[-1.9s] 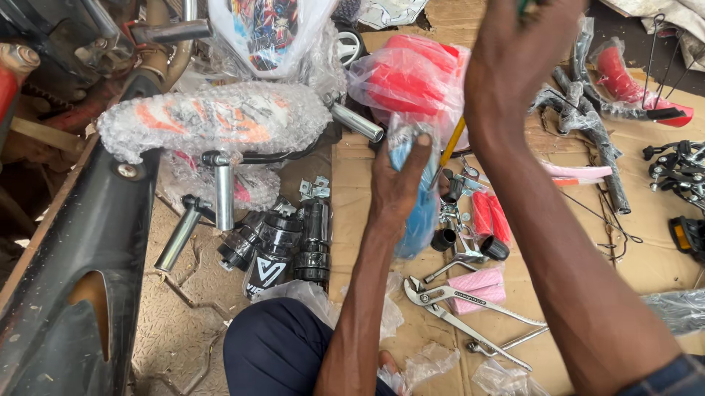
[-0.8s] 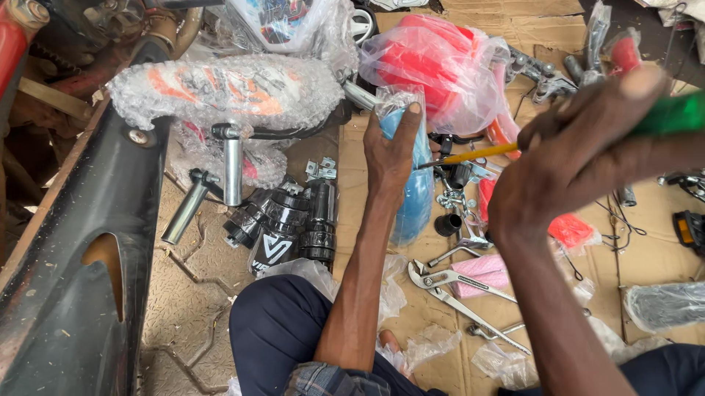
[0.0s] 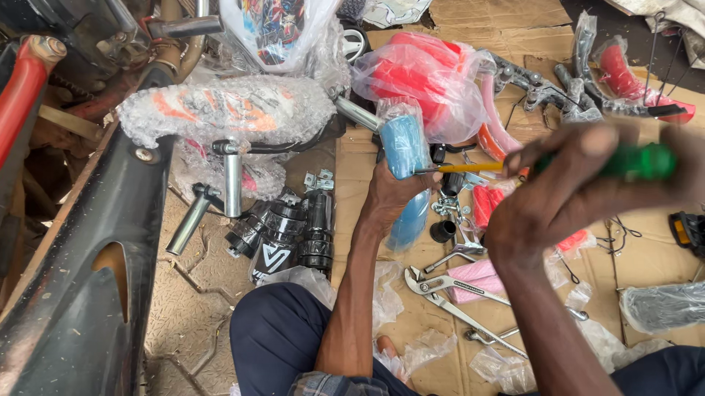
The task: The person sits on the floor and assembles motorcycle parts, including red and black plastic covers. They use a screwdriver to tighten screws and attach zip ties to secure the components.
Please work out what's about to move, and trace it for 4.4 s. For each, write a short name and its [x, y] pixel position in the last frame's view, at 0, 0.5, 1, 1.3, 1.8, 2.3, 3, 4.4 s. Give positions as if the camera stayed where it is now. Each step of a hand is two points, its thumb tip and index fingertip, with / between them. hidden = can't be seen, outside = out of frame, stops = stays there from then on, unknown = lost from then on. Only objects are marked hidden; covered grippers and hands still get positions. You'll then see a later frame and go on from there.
blue plastic mudguard: [408, 171] [414, 169] [469, 151] [481, 135] [419, 169] [399, 168] [412, 181] [404, 155]
green and yellow screwdriver: [507, 166] [538, 279] [491, 305] stops
left hand: [439, 181]/[428, 164] [440, 174]/[434, 166] [431, 151]/[431, 171] [442, 191]/[397, 215] [447, 201]/[436, 176] [421, 182]/[402, 155] [413, 182]/[414, 138] [434, 160]/[431, 164]
right hand: [571, 113]/[545, 115] [489, 217]/[487, 202] [556, 153]/[543, 152] [572, 84]/[553, 83] [405, 133]/[433, 105] [386, 180]/[417, 158] [398, 183]/[438, 159] [450, 218]/[452, 213]

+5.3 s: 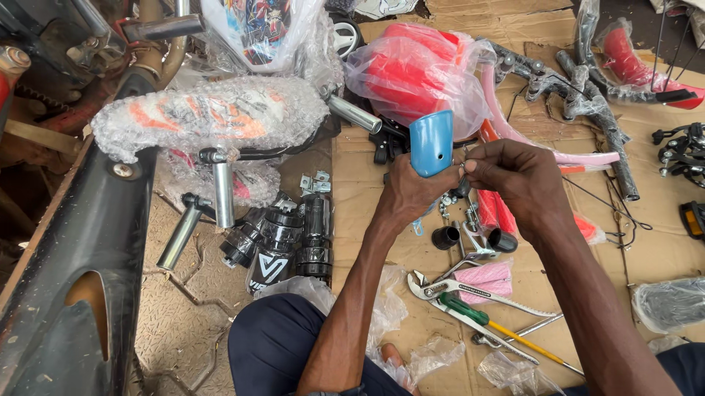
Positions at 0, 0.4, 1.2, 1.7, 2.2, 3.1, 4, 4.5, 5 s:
blue plastic mudguard: [431, 154] [432, 154] [433, 154] [434, 154] [440, 154] [455, 147] [428, 211] [418, 218] [418, 223]
small silver bolt: [462, 167] [464, 165] [465, 165] [465, 167] [458, 155] hidden [430, 155] [422, 167] [426, 174]
black wire mudguard stay: [600, 201] [600, 201] [600, 201] [600, 201] [600, 201] [600, 201] [599, 198] [583, 200] [599, 202]
packet of red-orange grips: [583, 228] [583, 228] [583, 228] [583, 228] [583, 228] [583, 228] [583, 228] [583, 228] [597, 261]
left hand: [462, 169]/[447, 179] [459, 167]/[448, 176] [460, 166]/[450, 175] [462, 168]/[450, 178] [464, 176]/[454, 168] [462, 177]/[436, 129] [426, 170]/[433, 163] [421, 189]/[425, 170] [422, 194]/[429, 178]
right hand: [471, 167]/[468, 160] [468, 163]/[469, 170] [476, 171]/[463, 162] [478, 164]/[470, 161] [475, 155]/[467, 151] [460, 145]/[467, 144] [530, 183]/[541, 188] [524, 210]/[526, 202] [627, 149]/[607, 162]

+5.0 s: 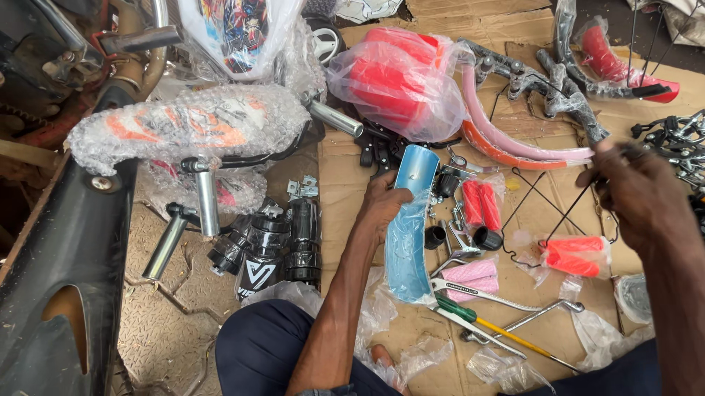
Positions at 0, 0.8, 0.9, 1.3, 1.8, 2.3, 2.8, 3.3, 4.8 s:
blue plastic mudguard: [408, 224] [416, 226] [418, 227] [415, 229] [411, 226] [407, 237] [406, 243] [403, 239] [401, 235]
small silver bolt: [413, 176] [426, 181] [426, 184] [420, 188] [418, 185] [422, 197] [424, 206] hidden [418, 198]
black wire mudguard stay: [578, 198] [440, 242] [444, 240] [445, 217] [419, 189] [423, 203] [426, 214] [421, 206] [420, 203]
left hand: [410, 196]/[417, 180] [424, 197]/[427, 185] [425, 199]/[429, 189] [420, 204]/[425, 192] [418, 201]/[420, 191] [415, 197]/[408, 213] [416, 205]/[405, 214] [412, 199]/[404, 212] [411, 198]/[404, 212]
right hand: [603, 146]/[587, 158] [468, 260]/[440, 228] [436, 262]/[423, 227] [455, 195]/[451, 185] [468, 166]/[462, 166] [475, 214]/[467, 208] [456, 194]/[456, 194] [422, 199]/[417, 193] [421, 208]/[424, 194]

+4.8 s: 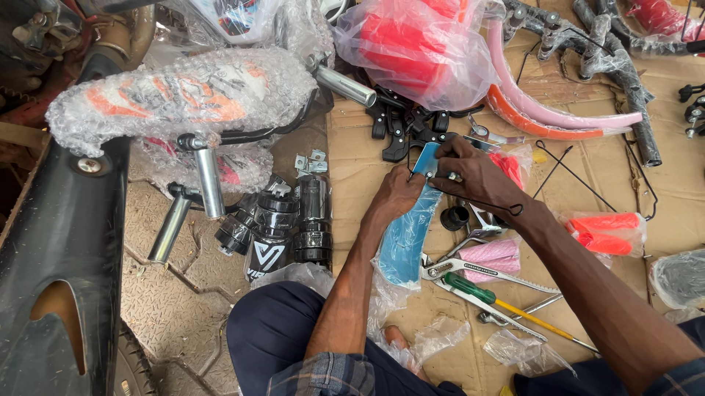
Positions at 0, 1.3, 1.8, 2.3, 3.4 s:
blue plastic mudguard: [410, 216] [410, 217] [410, 217] [409, 218] [474, 155]
black wire mudguard stay: [432, 183] [430, 187] [429, 184] [428, 184] [445, 166]
left hand: [420, 176]/[413, 191] [422, 177]/[413, 184] [421, 176]/[413, 187] [419, 178]/[413, 192] [511, 185]/[496, 124]
right hand: [432, 187]/[436, 171] [432, 185]/[435, 177] [431, 182]/[433, 173] [431, 184]/[430, 173] [483, 111]/[501, 106]

